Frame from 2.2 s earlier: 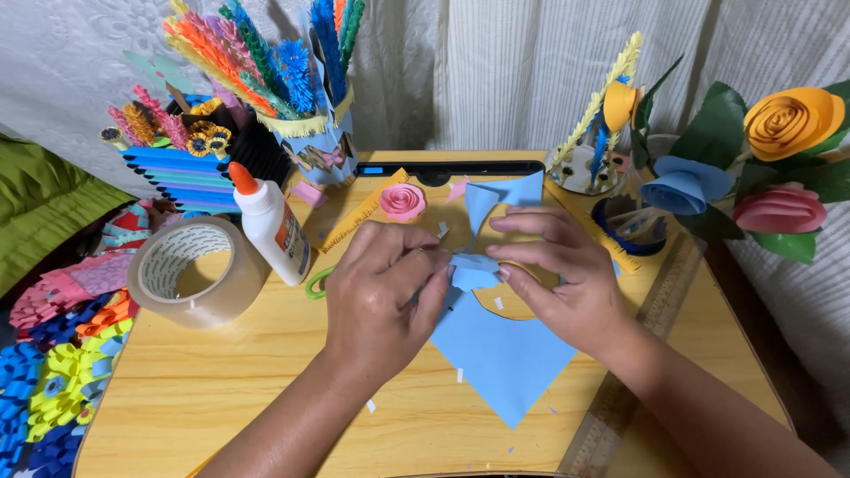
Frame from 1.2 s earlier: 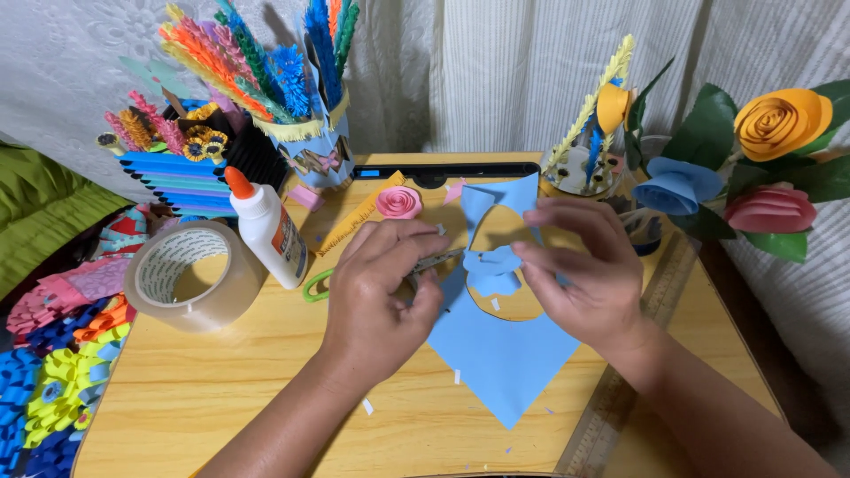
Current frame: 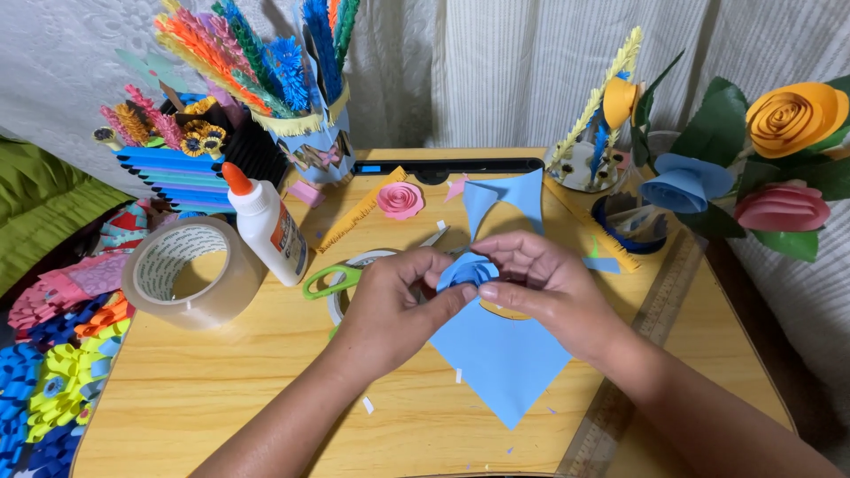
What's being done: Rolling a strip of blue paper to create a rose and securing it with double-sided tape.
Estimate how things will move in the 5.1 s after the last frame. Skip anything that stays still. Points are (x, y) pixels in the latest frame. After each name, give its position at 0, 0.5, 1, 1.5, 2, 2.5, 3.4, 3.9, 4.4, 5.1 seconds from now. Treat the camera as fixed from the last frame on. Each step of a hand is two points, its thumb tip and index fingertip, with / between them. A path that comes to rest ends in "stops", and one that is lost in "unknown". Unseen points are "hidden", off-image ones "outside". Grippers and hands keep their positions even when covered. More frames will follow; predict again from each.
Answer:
blue rolled paper rose: (466, 275) (468, 276) (493, 315) (493, 315) (493, 315) (495, 320) (496, 316) (501, 307) (480, 274) (483, 279)
left hand: (468, 292)/(458, 288) (463, 291)/(460, 300) (449, 286)/(437, 268) (432, 285)/(435, 266) (429, 280)/(435, 264) (438, 284)/(439, 268) (465, 316)/(471, 315) (479, 336)/(487, 312) (454, 282)/(457, 281) (458, 279)/(467, 276)
right hand: (475, 292)/(473, 244) (484, 278)/(476, 254) (500, 265)/(493, 247) (526, 274)/(500, 289) (512, 287)/(496, 292) (502, 330)/(484, 321) (509, 332)/(487, 326) (521, 278)/(504, 279) (509, 265)/(489, 252) (499, 282)/(507, 293)

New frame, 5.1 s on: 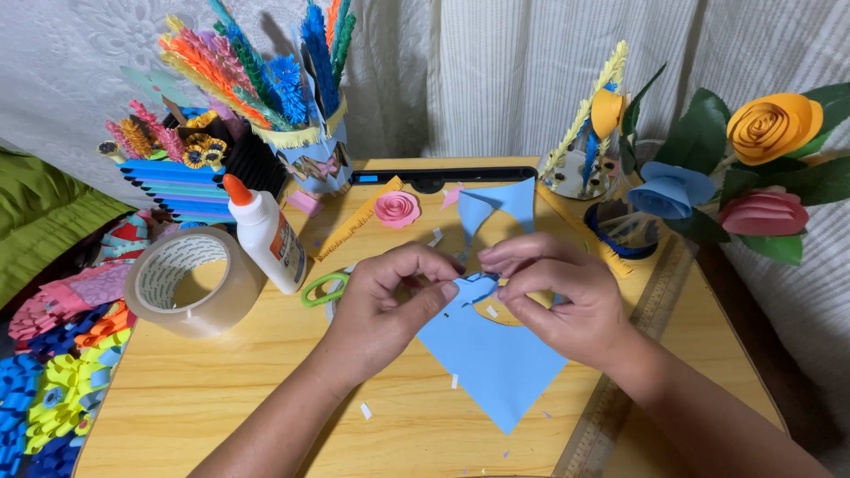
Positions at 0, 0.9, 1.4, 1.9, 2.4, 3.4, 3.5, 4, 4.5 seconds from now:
blue rolled paper rose: (475, 287) (475, 288) (465, 272) (474, 271) (465, 269) (467, 270) (467, 270) (468, 273) (473, 273)
left hand: (452, 287)/(460, 284) (457, 284)/(462, 274) (456, 285)/(458, 277) (460, 284)/(464, 277) (436, 278)/(452, 274) (432, 283)/(455, 271) (437, 283)/(458, 266) (460, 295)/(462, 271) (469, 304)/(465, 273)
right hand: (492, 290)/(499, 300) (496, 279)/(490, 305) (496, 276)/(502, 300) (486, 277)/(487, 241) (480, 287)/(480, 257) (483, 287)/(485, 268) (484, 285)/(486, 267) (497, 272)/(484, 270) (489, 279)/(482, 239)

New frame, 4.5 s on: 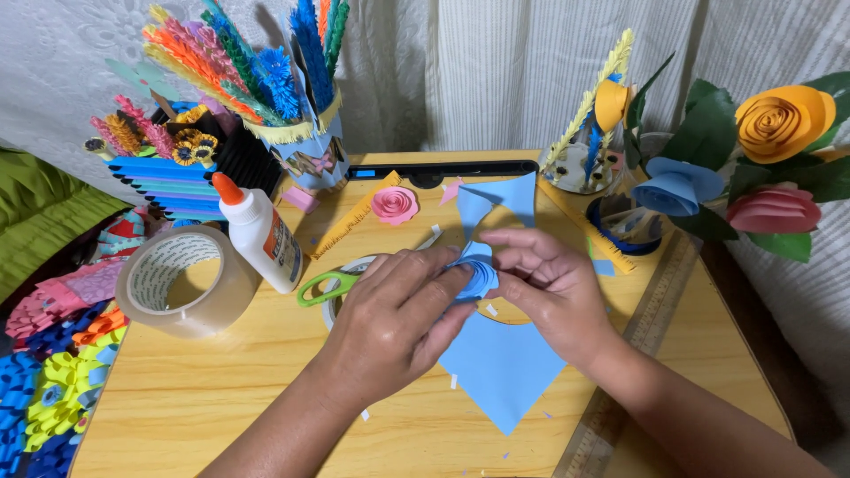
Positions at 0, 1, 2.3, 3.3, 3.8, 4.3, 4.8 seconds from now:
left hand: (470, 307)/(466, 274) (468, 300)/(467, 259) (457, 294)/(455, 262) (467, 295)/(460, 271) (434, 258)/(434, 252) (441, 280)/(451, 268) (446, 287)/(461, 275)
right hand: (491, 279)/(483, 238) (476, 293)/(469, 262) (466, 299)/(464, 259) (472, 294)/(468, 259) (497, 246)/(470, 248) (489, 273)/(473, 245) (494, 280)/(474, 245)

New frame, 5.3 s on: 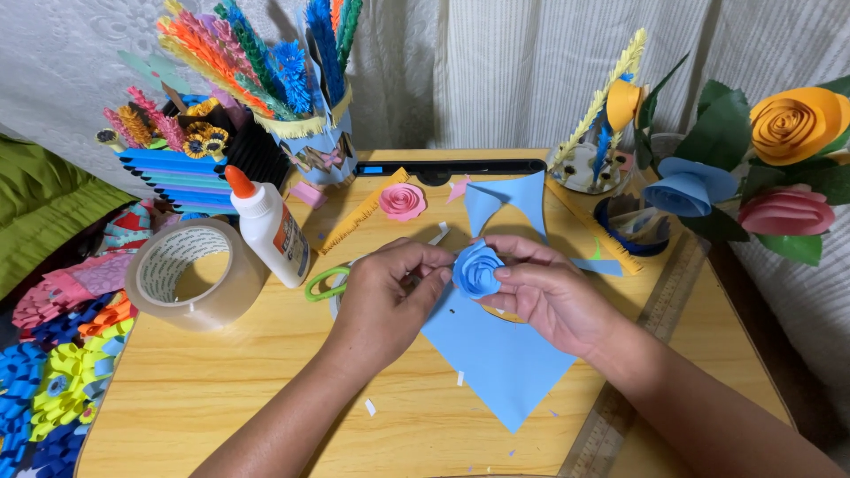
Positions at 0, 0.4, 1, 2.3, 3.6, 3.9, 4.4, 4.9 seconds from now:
left hand: (444, 273)/(454, 266) (464, 290)/(469, 259) (476, 299)/(465, 275) (463, 282)/(460, 283) (461, 276)/(457, 279) (461, 280)/(458, 280) (450, 277)/(450, 274) (456, 278)/(450, 275)
right hand: (500, 272)/(477, 241) (497, 265)/(476, 242) (496, 268)/(478, 244) (494, 268)/(476, 251) (480, 270)/(466, 254) (482, 276)/(466, 257) (483, 275)/(466, 256) (478, 283)/(463, 259)

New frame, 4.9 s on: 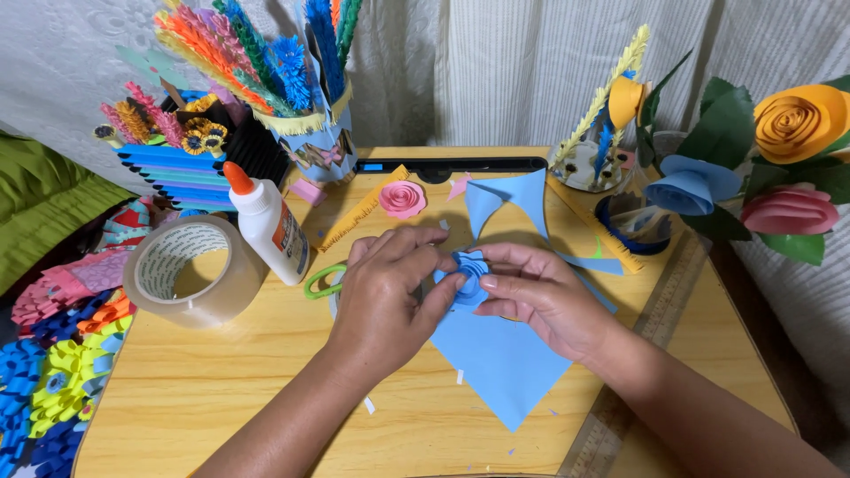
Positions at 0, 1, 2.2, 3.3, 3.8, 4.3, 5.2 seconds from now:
blue rolled paper rose: (465, 279) (489, 318) stops
left hand: (457, 276)/(452, 273) (450, 313)/(473, 311) (444, 304)/(472, 299) (521, 437)/(518, 298) (369, 256)/(373, 251) (422, 295)/(427, 299) (464, 333)/(455, 320)
right hand: (479, 281)/(464, 257) (520, 291)/(496, 295) (526, 296)/(496, 308) (542, 256)/(513, 238) (537, 278)/(502, 298) (506, 326)/(489, 323) (496, 334)/(487, 341)

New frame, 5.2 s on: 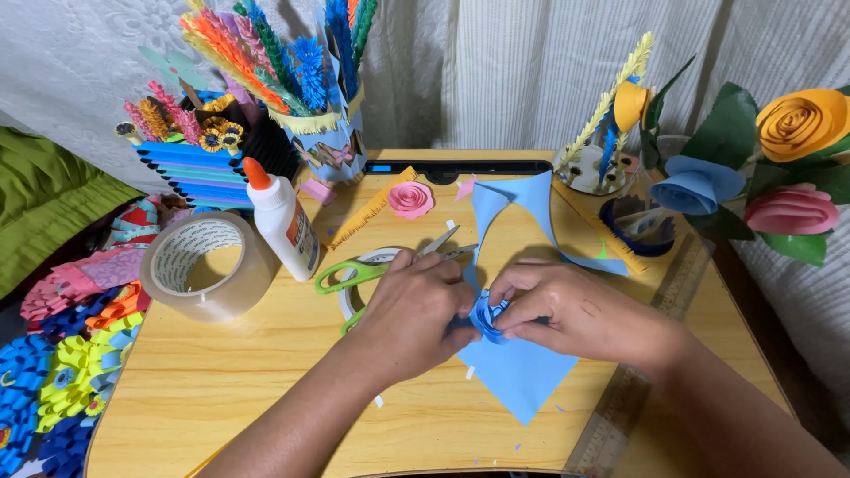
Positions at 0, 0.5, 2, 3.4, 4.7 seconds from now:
green-handled scissors: (380, 270) (380, 270) (412, 269) (403, 240) (415, 222)
white double-sided tape roll: (361, 285) (361, 285) (361, 285) (361, 285) (522, 200)
left hand: (469, 331)/(461, 318) (489, 312)/(472, 297) (387, 309)/(378, 273) (373, 277)/(374, 229) (399, 277)/(378, 259)
right hand: (501, 332)/(493, 339) (503, 332)/(494, 337) (518, 270)/(504, 274) (506, 291)/(489, 281) (560, 224)/(579, 174)

